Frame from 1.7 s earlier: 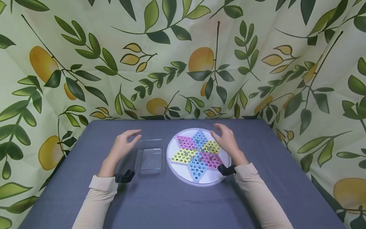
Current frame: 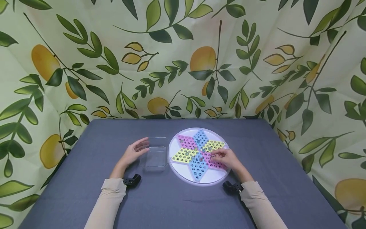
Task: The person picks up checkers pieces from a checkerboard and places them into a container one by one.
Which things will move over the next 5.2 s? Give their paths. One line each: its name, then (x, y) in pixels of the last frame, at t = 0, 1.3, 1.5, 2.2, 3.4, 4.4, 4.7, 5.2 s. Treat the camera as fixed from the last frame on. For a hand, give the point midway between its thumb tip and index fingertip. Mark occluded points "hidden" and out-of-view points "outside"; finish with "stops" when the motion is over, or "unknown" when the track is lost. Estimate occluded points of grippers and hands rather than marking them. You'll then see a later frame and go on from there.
red glass marble: (211, 158) (211, 157) (211, 155) (201, 154) (176, 150) (166, 155) (165, 156) (165, 157)
right hand: (214, 158) (213, 158) (212, 158) (203, 156) (177, 153) (165, 157) (165, 159) (164, 160)

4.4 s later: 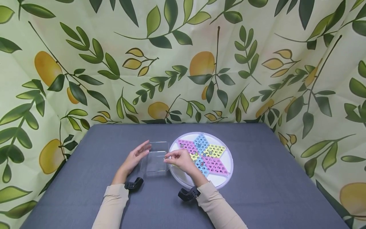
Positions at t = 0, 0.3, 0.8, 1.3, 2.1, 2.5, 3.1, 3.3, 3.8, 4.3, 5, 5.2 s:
red glass marble: (166, 158) (166, 160) (165, 161) (150, 173) stops
right hand: (165, 161) (165, 162) (165, 164) (168, 159) (187, 151) (197, 151) (208, 150) (210, 150) (212, 151) stops

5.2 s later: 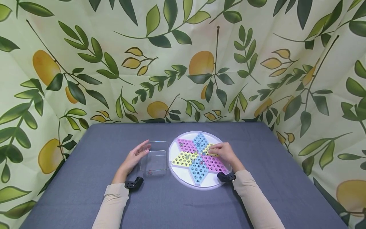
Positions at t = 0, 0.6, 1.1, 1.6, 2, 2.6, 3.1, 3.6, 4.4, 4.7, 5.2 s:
blue-green glass marble: (209, 150) (205, 147) (200, 147) (193, 148) (188, 150) (182, 152) (175, 155) (168, 159) (164, 163) (165, 164) (152, 172)
right hand: (211, 152) (208, 149) (202, 148) (195, 150) (190, 152) (183, 154) (175, 157) (167, 161) (164, 166) stops

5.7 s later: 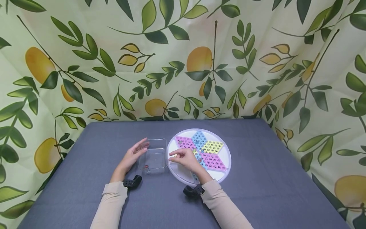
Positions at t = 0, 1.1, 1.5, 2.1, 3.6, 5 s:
right hand: (170, 159) (190, 152) (195, 151) (200, 151) (203, 153) (203, 150)

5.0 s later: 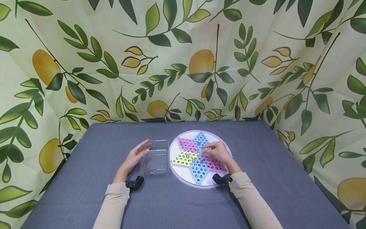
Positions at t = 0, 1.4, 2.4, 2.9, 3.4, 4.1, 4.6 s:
blue glass marble: (202, 150) (192, 152) (182, 155) (176, 157) (171, 159) (166, 161) (166, 162)
right hand: (205, 151) (193, 153) (183, 158) (177, 160) (172, 161) (166, 163) (166, 164)

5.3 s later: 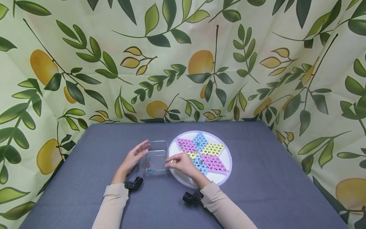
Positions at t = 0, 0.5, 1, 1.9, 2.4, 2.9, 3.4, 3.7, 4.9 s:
right hand: (166, 165) (170, 164) (175, 162) (190, 160) (196, 160) (200, 162) stops

